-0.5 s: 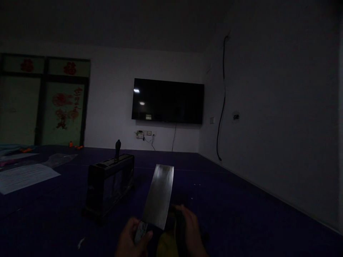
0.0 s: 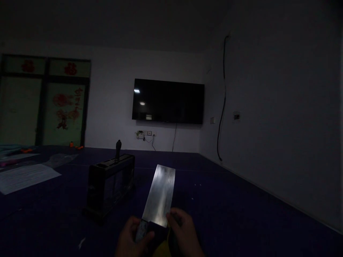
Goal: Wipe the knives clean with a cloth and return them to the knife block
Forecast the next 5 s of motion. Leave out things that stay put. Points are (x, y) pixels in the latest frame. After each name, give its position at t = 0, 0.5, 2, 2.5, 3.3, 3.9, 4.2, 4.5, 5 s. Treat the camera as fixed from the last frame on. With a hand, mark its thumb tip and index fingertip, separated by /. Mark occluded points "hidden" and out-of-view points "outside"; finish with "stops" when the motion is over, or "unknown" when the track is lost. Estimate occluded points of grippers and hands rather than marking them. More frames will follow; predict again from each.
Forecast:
steel cleaver: (158, 202) hidden (149, 205) (147, 206) (155, 205) (156, 206) (156, 205) (155, 204) (151, 205)
dark gray and yellow cloth: (169, 242) (169, 244) (166, 230) (167, 233) (165, 233) (165, 233) (165, 232) (164, 230) (167, 232)
right hand: (167, 212)/(164, 217) (167, 213)/(165, 214) (155, 248)/(152, 218) (165, 236)/(152, 225) (156, 244)/(146, 230) (152, 253)/(138, 231) (154, 250)/(140, 229) (153, 250)/(140, 228) (157, 245)/(145, 226)

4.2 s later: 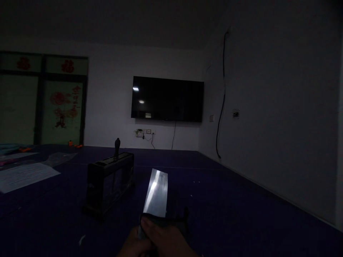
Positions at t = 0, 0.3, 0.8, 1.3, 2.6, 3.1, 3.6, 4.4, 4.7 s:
left hand: (156, 243)/(151, 247) (154, 242)/(146, 250) (150, 236)/(140, 253) (149, 236)/(142, 245) (147, 233)/(139, 247) (148, 233)/(140, 244) (149, 234)/(140, 247) (150, 236)/(142, 248) (150, 239)/(145, 244)
right hand: (153, 245)/(139, 225) (152, 245)/(139, 224) (156, 241)/(144, 223) (163, 234)/(151, 219) (162, 236)/(149, 220) (170, 235)/(153, 215) (162, 238)/(148, 220) (167, 239)/(152, 211) (167, 241)/(155, 206)

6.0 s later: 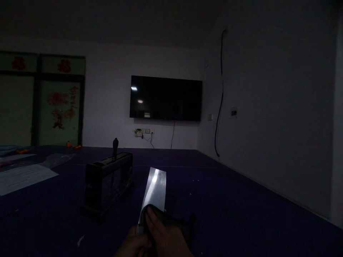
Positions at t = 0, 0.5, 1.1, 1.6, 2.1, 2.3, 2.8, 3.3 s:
steel cleaver: (153, 201) (152, 201) (156, 202) (154, 203) (155, 204) (155, 204) (162, 205) hidden
dark gray and yellow cloth: (163, 225) (170, 225) (163, 228) (165, 226) (171, 224) (171, 224) (167, 223) (166, 223)
left hand: (151, 239)/(143, 250) (149, 241)/(145, 244) (154, 248)/(150, 250) (156, 239)/(148, 247) (154, 246)/(146, 246) (154, 248)/(146, 247) (160, 246)/(153, 249) unknown
right hand: (157, 237)/(144, 217) (171, 231)/(158, 204) (152, 241)/(139, 223) (162, 235)/(148, 211) (174, 225)/(161, 200) (173, 226)/(161, 201) (167, 230)/(151, 208) (166, 232)/(151, 208)

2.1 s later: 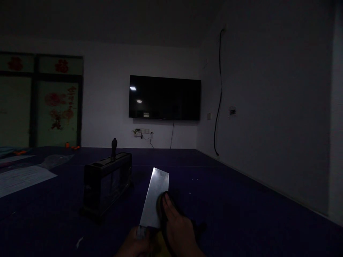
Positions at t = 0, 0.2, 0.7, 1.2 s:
steel cleaver: (154, 203) (155, 204) (162, 205) hidden
left hand: (154, 247)/(146, 246) (154, 248)/(146, 247) (160, 246)/(153, 249) unknown
right hand: (174, 224)/(161, 200) (173, 226)/(161, 201) (167, 230)/(151, 208) (166, 231)/(150, 208)

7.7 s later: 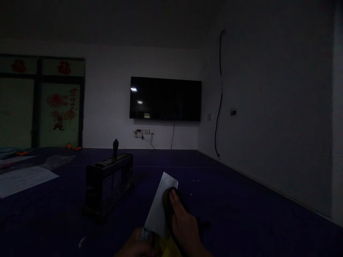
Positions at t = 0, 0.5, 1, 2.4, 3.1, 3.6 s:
left hand: (152, 255)/(149, 249) outside/(148, 252) outside/(152, 245) unknown
right hand: (179, 216)/(171, 193) (180, 216)/(170, 195) (173, 212)/(169, 193) (180, 214)/(168, 191) (182, 212)/(171, 192) (183, 212)/(173, 191)

